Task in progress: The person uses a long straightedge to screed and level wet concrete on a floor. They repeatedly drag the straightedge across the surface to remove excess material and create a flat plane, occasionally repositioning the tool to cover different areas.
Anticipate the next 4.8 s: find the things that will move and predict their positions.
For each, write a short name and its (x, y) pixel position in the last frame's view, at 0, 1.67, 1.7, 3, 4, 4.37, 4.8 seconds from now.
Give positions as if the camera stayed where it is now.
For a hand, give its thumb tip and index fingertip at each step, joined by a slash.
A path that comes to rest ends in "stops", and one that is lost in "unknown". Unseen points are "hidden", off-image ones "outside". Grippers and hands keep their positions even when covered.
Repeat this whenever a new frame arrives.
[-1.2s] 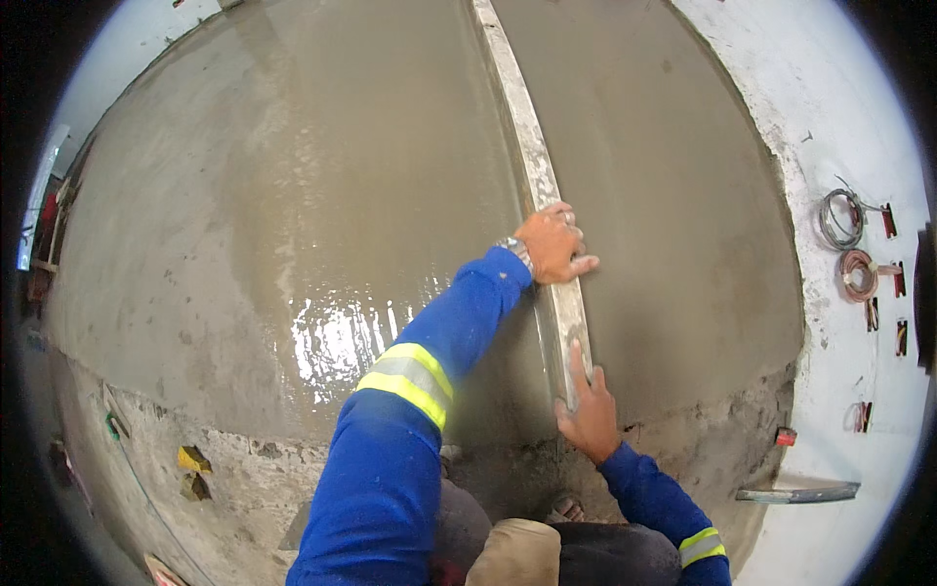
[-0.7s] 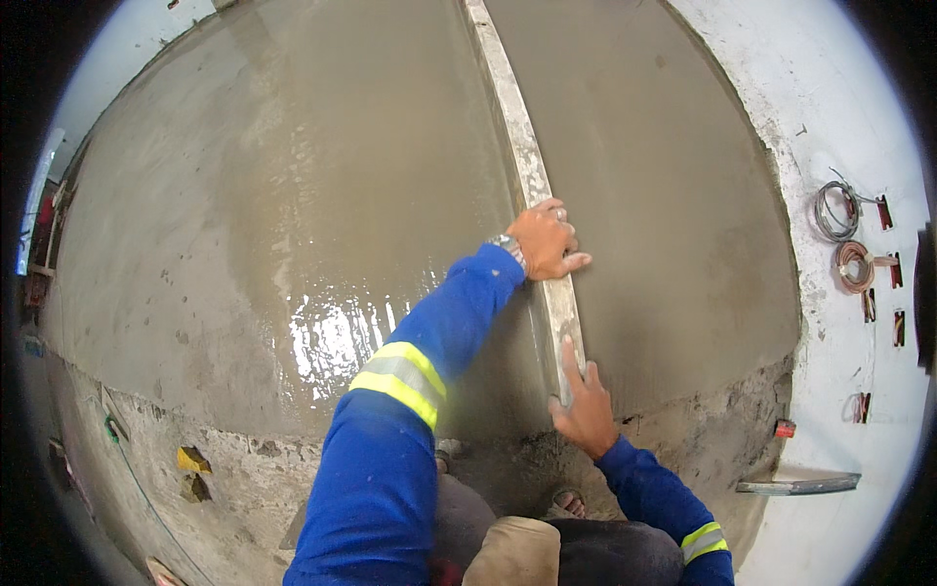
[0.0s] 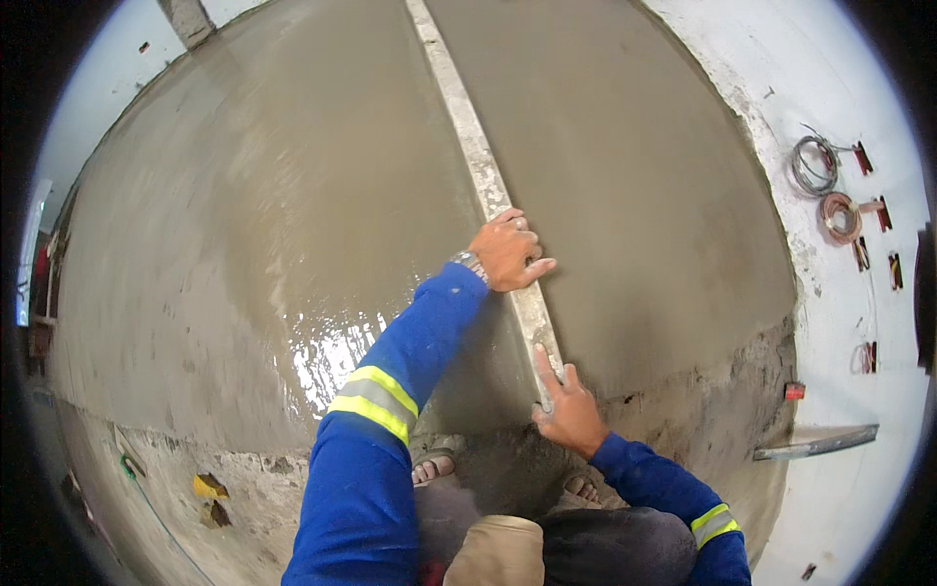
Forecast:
long metal straightedge: (490, 190) (446, 111) stops
left hand: (550, 266)/(528, 261) (489, 148)/(470, 123) (489, 148)/(470, 123) (491, 146)/(473, 123) (491, 144)/(474, 121) (490, 143)/(474, 120) (484, 147)/(467, 123)
right hand: (538, 412)/(542, 348) (470, 86)/(462, 75) (470, 86)/(462, 75) (466, 80)/(465, 75) (469, 72)/(469, 73) (466, 73)/(470, 70) (633, 123)/(637, 115)

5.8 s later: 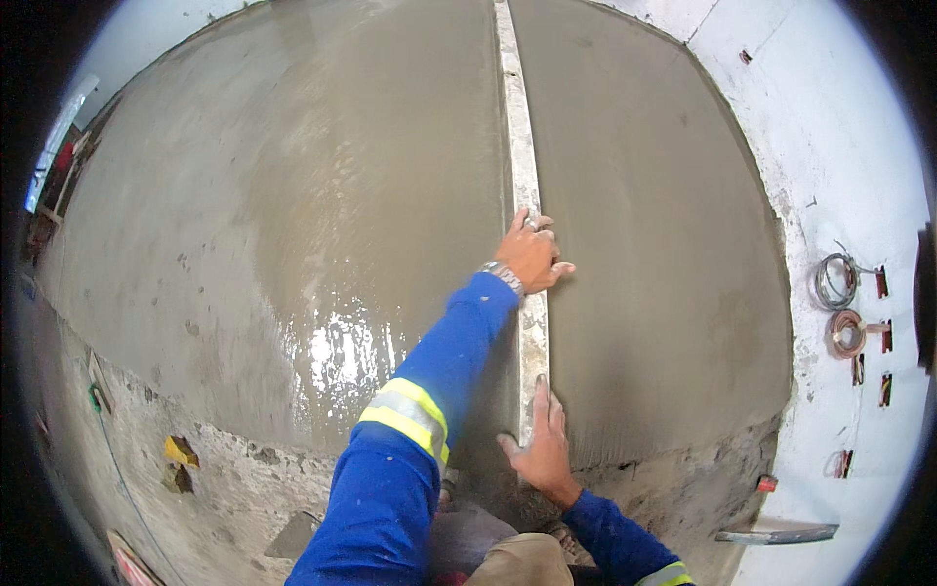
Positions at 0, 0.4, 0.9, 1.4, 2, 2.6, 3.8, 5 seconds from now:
long metal straightedge: (527, 198) (527, 199) (518, 184) (513, 187) (501, 203) (493, 183) (464, 165) (447, 163)
left hand: (571, 270)/(550, 261) (564, 267)/(549, 263) (553, 243)/(540, 240) (550, 246)/(538, 245) (538, 236)/(524, 233) (530, 243)/(516, 242) (505, 221)/(491, 221) (489, 215)/(478, 214)
right hand: (505, 442)/(550, 381) (514, 438)/(557, 380) (510, 412)/(545, 352) (508, 420)/(541, 357) (492, 411)/(524, 347) (483, 413)/(513, 349) (460, 397)/(488, 331) (449, 394)/(473, 326)

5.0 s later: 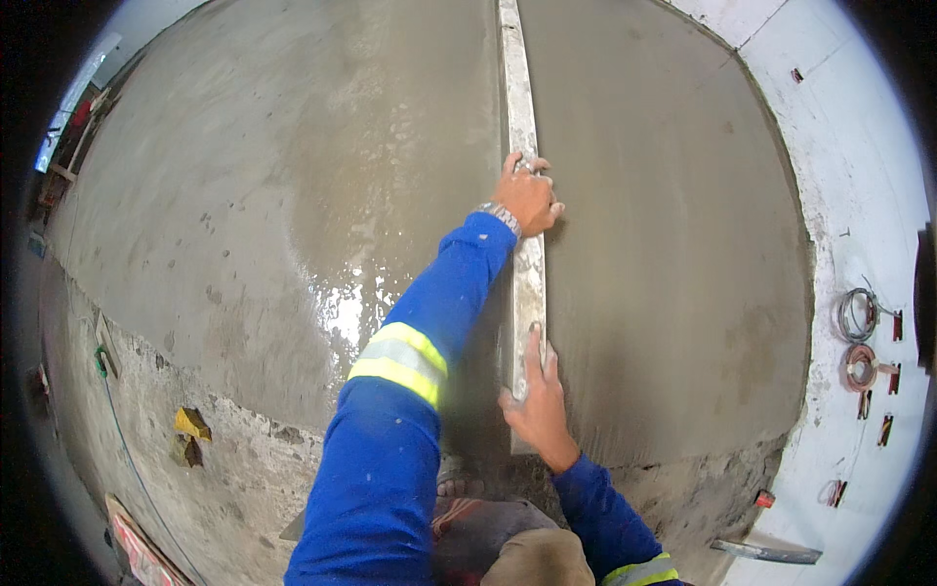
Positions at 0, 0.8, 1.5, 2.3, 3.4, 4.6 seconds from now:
long metal straightedge: (524, 151) (511, 155) (504, 145) (491, 139) (480, 145) (469, 143)
left hand: (559, 209)/(545, 207) (547, 213)/(533, 211) (540, 208)/(528, 207) (530, 200)/(515, 200) (522, 205)/(507, 206) (512, 202)/(497, 205)
right hand: (506, 394)/(540, 327) (499, 401)/(531, 334) (493, 394)/(525, 325) (487, 390)/(516, 319) (479, 396)/(505, 325) (474, 395)/(497, 324)

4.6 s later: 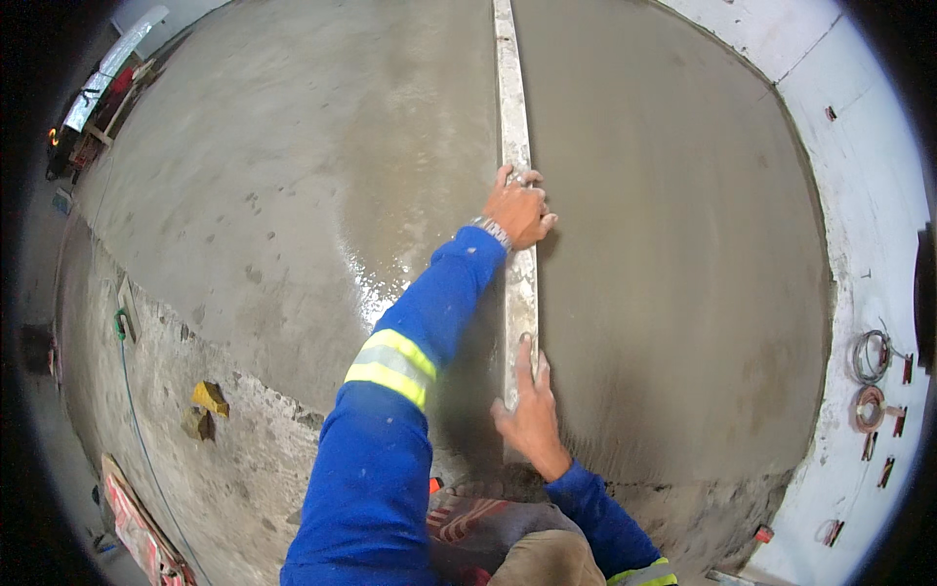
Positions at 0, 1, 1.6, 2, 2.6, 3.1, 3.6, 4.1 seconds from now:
long metal straightedge: (517, 160) (499, 151) (492, 151) (484, 152) (475, 148) (472, 152) (464, 160) (454, 153)
left hand: (551, 219)/(536, 221) (534, 206)/(521, 205) (527, 207)/(513, 208) (521, 207)/(508, 207) (515, 202)/(499, 201) (511, 207)/(497, 206) (504, 213)/(491, 213) (495, 207)/(483, 208)
right hand: (500, 399)/(531, 333) (489, 389)/(517, 321) (480, 391)/(507, 322) (475, 391)/(505, 323) (471, 392)/(497, 323) (471, 393)/(495, 323) (468, 402)/(490, 332) (462, 399)/(483, 327)

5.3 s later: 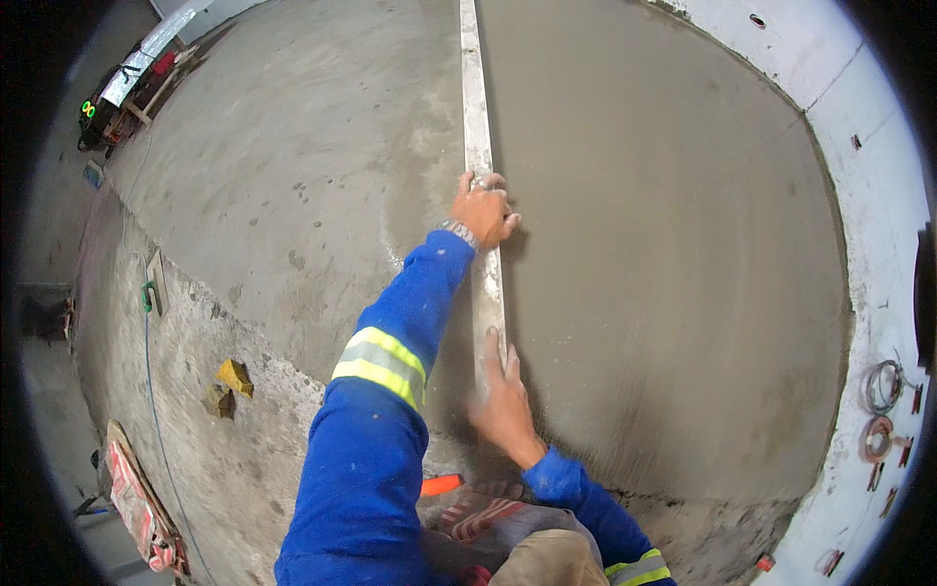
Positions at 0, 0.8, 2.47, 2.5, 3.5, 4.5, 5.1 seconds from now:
long metal straightedge: (479, 164) (466, 173) (421, 187) (419, 187) (389, 192) (352, 247) (322, 252)
left hand: (517, 219)/(504, 219) (505, 225)/(493, 225) (463, 236)/(449, 235) (463, 235)/(449, 234) (432, 240)/(417, 242) (385, 370)/(335, 346) (332, 382)/(288, 354)
right hand: (475, 400)/(498, 334) (466, 407)/(486, 340) (442, 421)/(455, 352) (443, 420)/(456, 351) (422, 434)/(427, 367) (464, 463)/(452, 410) (714, 354)/(716, 330)

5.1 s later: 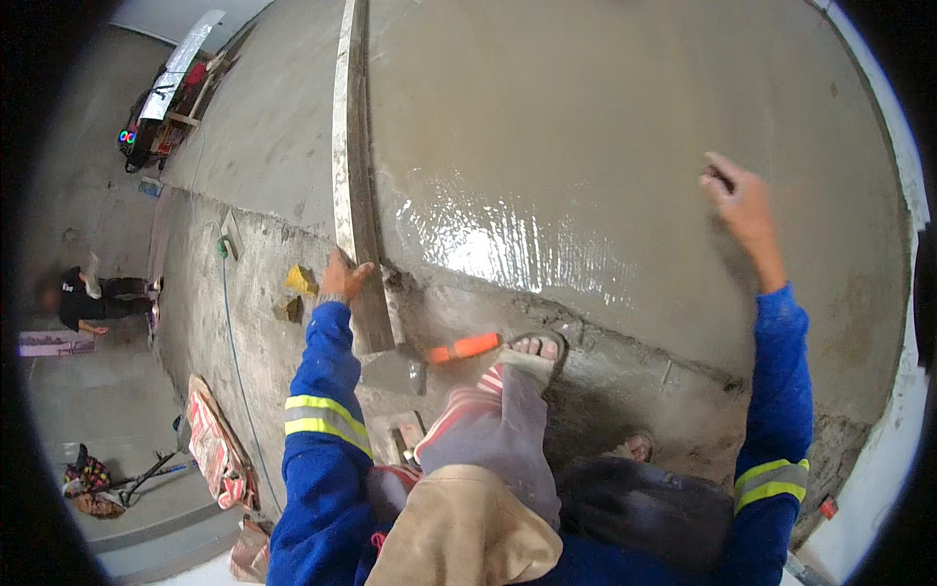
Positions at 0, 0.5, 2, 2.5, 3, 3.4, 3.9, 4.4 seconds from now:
left hand: (371, 267)/(335, 251) (412, 364)/(420, 364) unknown
right hand: (707, 183)/(708, 162) (557, 374)/(553, 368) (794, 189)/(790, 202) (782, 194)/(781, 209) (773, 187)/(770, 201) (770, 202)/(764, 204) (772, 208)/(766, 198) (769, 202)/(764, 191)

